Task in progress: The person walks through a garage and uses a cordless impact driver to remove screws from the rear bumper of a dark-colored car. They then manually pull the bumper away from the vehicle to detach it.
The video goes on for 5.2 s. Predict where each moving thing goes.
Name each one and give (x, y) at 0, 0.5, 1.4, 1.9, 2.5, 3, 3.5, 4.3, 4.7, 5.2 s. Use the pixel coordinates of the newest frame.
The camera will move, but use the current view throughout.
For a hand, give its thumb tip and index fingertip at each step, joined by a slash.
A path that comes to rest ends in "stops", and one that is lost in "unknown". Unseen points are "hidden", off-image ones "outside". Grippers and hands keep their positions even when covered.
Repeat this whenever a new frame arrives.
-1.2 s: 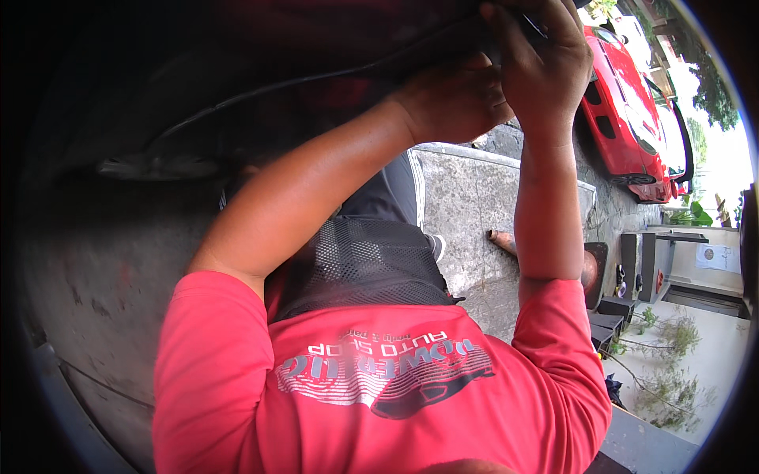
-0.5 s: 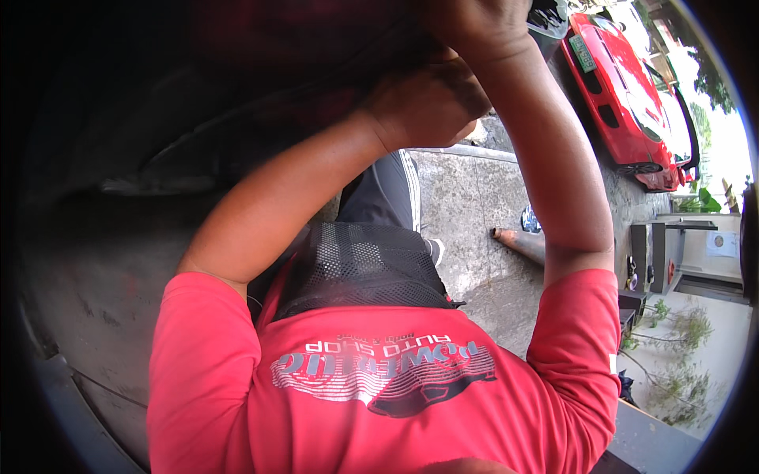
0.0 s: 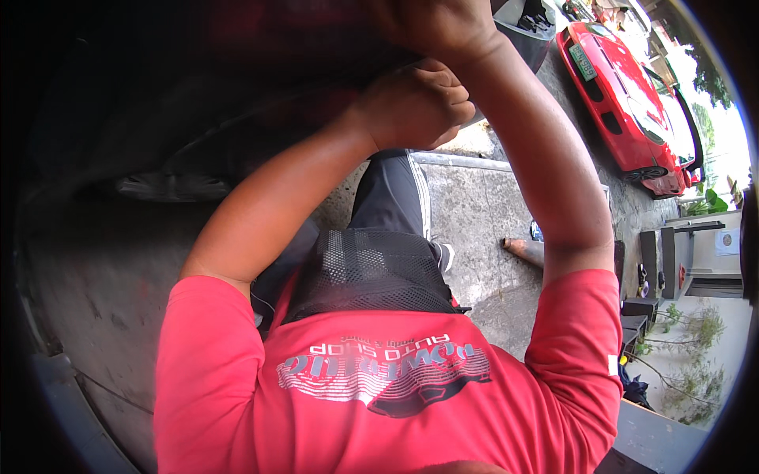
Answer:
dark car rear bumper: (332, 109) (321, 119) (370, 119) (377, 114) (410, 83) (367, 101) (381, 99) (386, 116) stops
left hand: (452, 124)/(453, 117) (432, 131)/(439, 131) (184, 157)/(155, 164) (185, 163)/(171, 150) (189, 149)/(176, 136) (192, 144)/(186, 128) (190, 152)/(183, 140) (176, 161)/(174, 144) (167, 170)/(170, 154) (171, 166)/(175, 157)
right hand: outside (390, 150)/(422, 130) (458, 54)/(472, 15) (402, 102)/(443, 96) (317, 190)/(333, 174) (243, 225)/(251, 209) (243, 240)/(248, 224) outside (442, 96)/(466, 16) (445, 92)/(462, 11)

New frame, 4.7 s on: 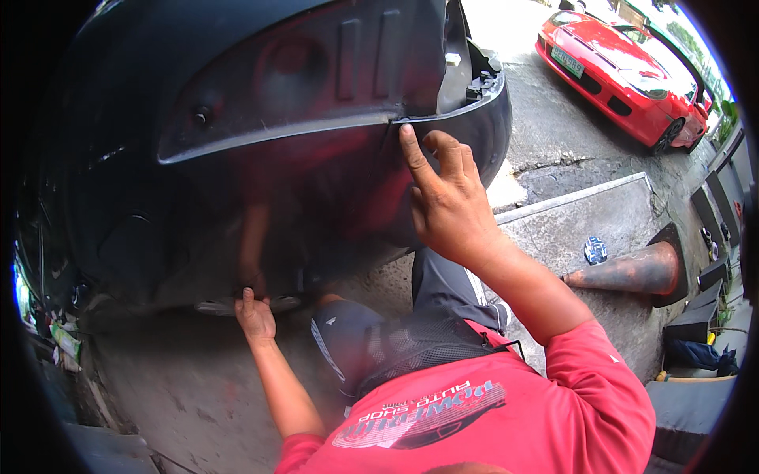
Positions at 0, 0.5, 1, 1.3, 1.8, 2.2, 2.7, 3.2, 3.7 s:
dark car rear bumper: (397, 219) (396, 219) (399, 210) (404, 208) (431, 205) (413, 199) (418, 200) (412, 201) (412, 217)
right hand: (427, 195)/(410, 130) (430, 191)/(408, 123) (432, 199)/(414, 126) (432, 200)/(418, 127) (460, 194)/(455, 124) (444, 198)/(430, 129) (441, 199)/(430, 127) (439, 200)/(429, 130) (432, 201)/(422, 131)

